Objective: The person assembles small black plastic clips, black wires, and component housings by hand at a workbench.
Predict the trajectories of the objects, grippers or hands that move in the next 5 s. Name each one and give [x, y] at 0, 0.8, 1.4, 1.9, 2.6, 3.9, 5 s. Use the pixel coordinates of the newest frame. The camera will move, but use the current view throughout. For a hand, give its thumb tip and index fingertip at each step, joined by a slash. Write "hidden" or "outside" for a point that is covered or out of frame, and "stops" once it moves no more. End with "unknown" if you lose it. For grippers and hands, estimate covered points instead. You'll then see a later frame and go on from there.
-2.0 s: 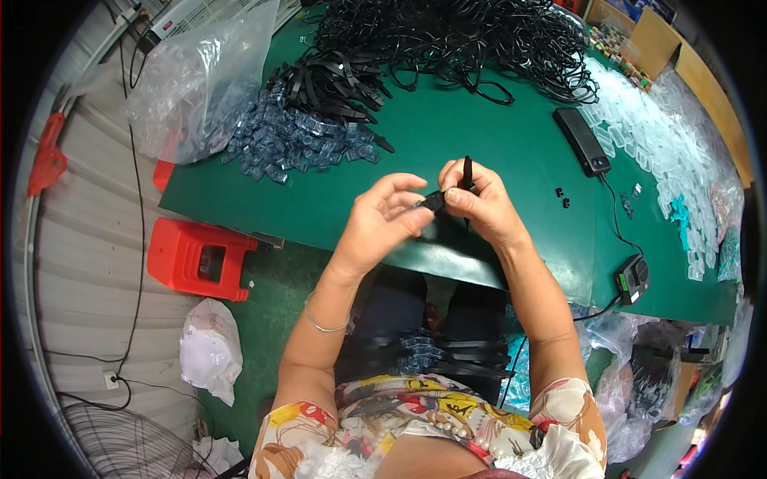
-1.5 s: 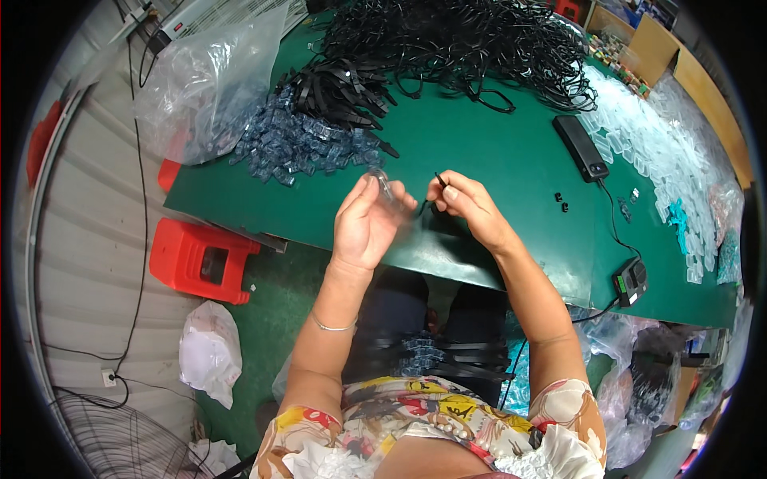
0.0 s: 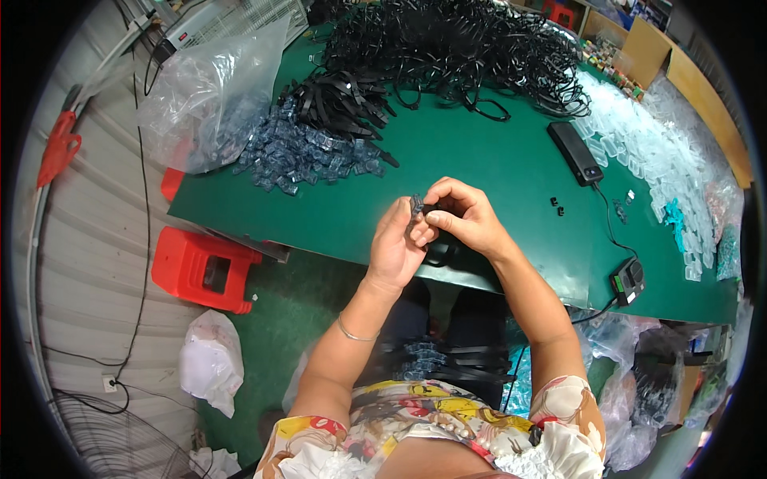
black rubber strap: [433, 213] [407, 308] [409, 331] [393, 349] [408, 348] [399, 351] [394, 348]
translucent blue-grey buckle: [416, 207] [387, 305] [395, 330] [384, 346] [395, 350] [387, 354] [385, 351]
left hand: [397, 201]/[411, 216] [366, 294]/[386, 305] [377, 321]/[399, 332] [379, 339]/[381, 338] [389, 342]/[386, 344] [377, 347]/[380, 345] [379, 347]/[379, 342]
right hand: [430, 215]/[429, 204] [407, 317]/[408, 299] [405, 342]/[408, 324] [407, 360]/[406, 362] [405, 355]/[403, 343] [393, 361]/[391, 340] [393, 358]/[389, 340]

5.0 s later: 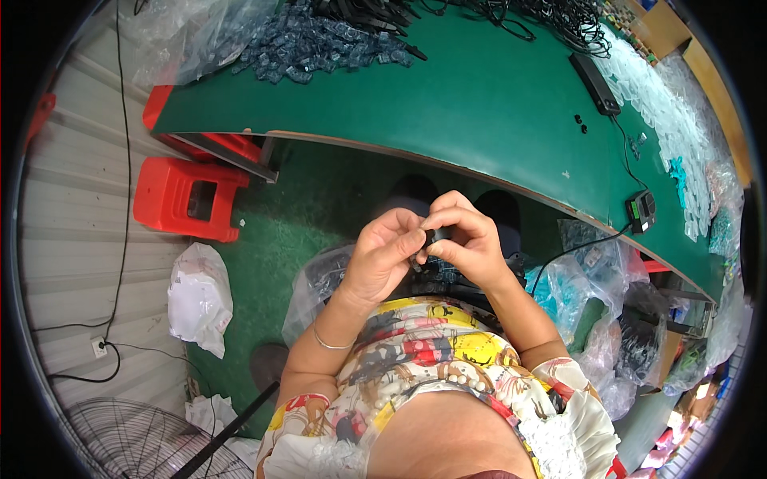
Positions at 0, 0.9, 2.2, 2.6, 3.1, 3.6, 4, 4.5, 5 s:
black rubber strap: [436, 236] [439, 236] [451, 258] [456, 253] [472, 254] hidden hidden hidden hidden
translucent blue-grey buckle: [425, 241] [428, 238] [438, 259] [443, 256] [444, 259] hidden hidden hidden hidden
bunch of flat black straps: [366, 11] [366, 11] [366, 11] [366, 11] [366, 11] [366, 11] [366, 11] [366, 11] [346, 2]
left hand: [420, 235]/[418, 230] [424, 243]/[418, 229] [439, 259]/[441, 270] [435, 254]/[434, 270] [427, 268]/[433, 258] [356, 269]/[354, 254] [403, 81]/[398, 55] [391, 81]/[387, 68] [392, 85]/[388, 71]
right hand: [434, 249]/[430, 227] [436, 247]/[445, 231] [437, 274]/[439, 248] [444, 268]/[447, 249] [465, 271]/[468, 247] [476, 280]/[472, 260] [436, 117]/[436, 111] [423, 59]/[425, 48] [367, 35]/outside

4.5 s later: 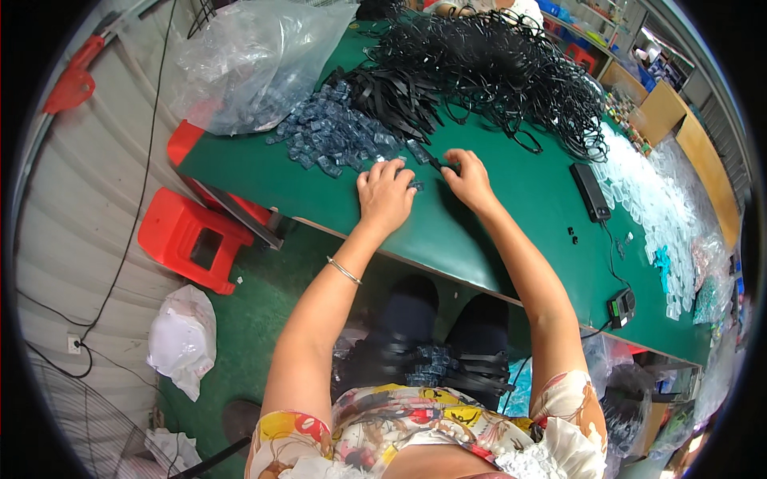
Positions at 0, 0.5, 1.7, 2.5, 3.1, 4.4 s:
bunch of flat black straps: [394, 99] [380, 98] [425, 133] [453, 160] stops
black rubber strap: hidden hidden hidden [481, 212] [521, 242] [552, 256]
left hand: [411, 191]/[410, 178] [412, 195]/[410, 181] [422, 210]/[418, 201] [427, 223]/[422, 213] [427, 218]/[426, 205] [522, 231]/[520, 218]
right hand: [442, 171]/[445, 160] [394, 136]/[409, 99] [481, 175]/[477, 147] [469, 206]/[469, 198] [517, 230]/[513, 221] [557, 226]/[543, 219]

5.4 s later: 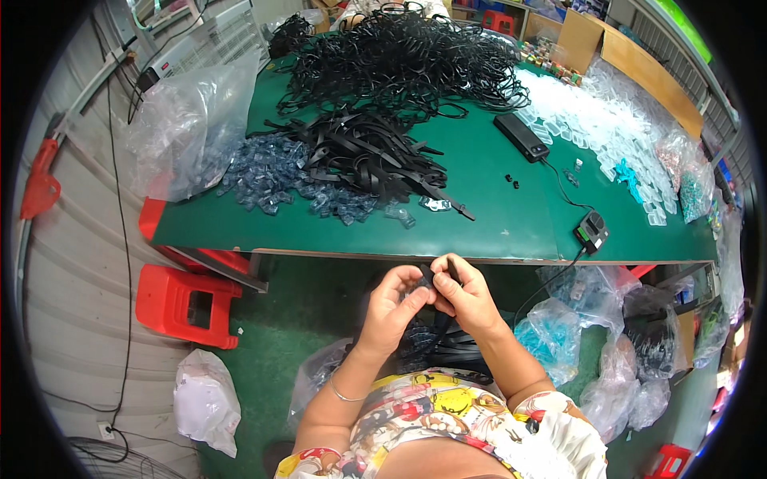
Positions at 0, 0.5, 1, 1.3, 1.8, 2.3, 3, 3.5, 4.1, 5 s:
black rubber strap: [442, 299] [433, 296] [425, 304] [430, 295] [428, 302] [421, 303] [417, 300] [422, 311] [417, 311] [421, 302]
translucent blue-grey buckle: [418, 286] [405, 296] [401, 302] [401, 298] [405, 305] [406, 301] [400, 307] [402, 317] stops
left hand: [423, 288]/[423, 275] [393, 291]/[412, 296] [386, 292]/[403, 299] [384, 289]/[406, 297] [389, 295]/[410, 306] [403, 299]/[403, 298] [386, 301]/[392, 294] [392, 313]/[391, 316] [407, 320]/[405, 323] [394, 319]/[400, 330]
right hand: [439, 275]/[435, 275] [427, 289]/[425, 292] [419, 299]/[416, 303] [420, 294]/[419, 298] [419, 299]/[419, 304] [416, 305]/[420, 295] [415, 299]/[405, 298] [410, 322]/[403, 310] [411, 312]/[414, 315] [413, 308]/[408, 314]

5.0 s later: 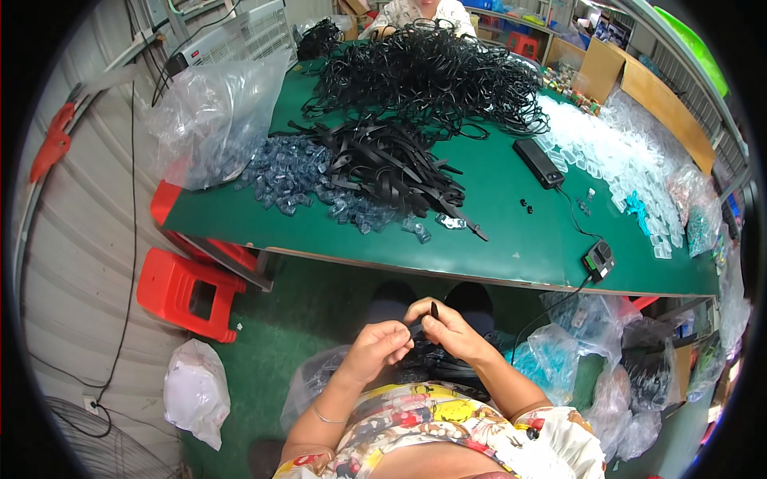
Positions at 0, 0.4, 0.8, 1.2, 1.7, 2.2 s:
black rubber strap: [430, 317] [411, 331] [416, 326] [423, 318] stops
translucent blue-grey buckle: hidden [378, 316] [405, 308] [402, 307] [406, 315] [411, 321]
left hand: [403, 332]/[407, 343] [372, 314]/[374, 311] [398, 313]/[403, 318] [409, 316]/[408, 313] [390, 308]/[403, 322] [396, 312]/[411, 328]
right hand: [422, 322]/[416, 328] [416, 332]/[415, 334] [421, 331]/[414, 320] [422, 325]/[421, 310] [427, 311]/[422, 315] [423, 311]/[419, 317]

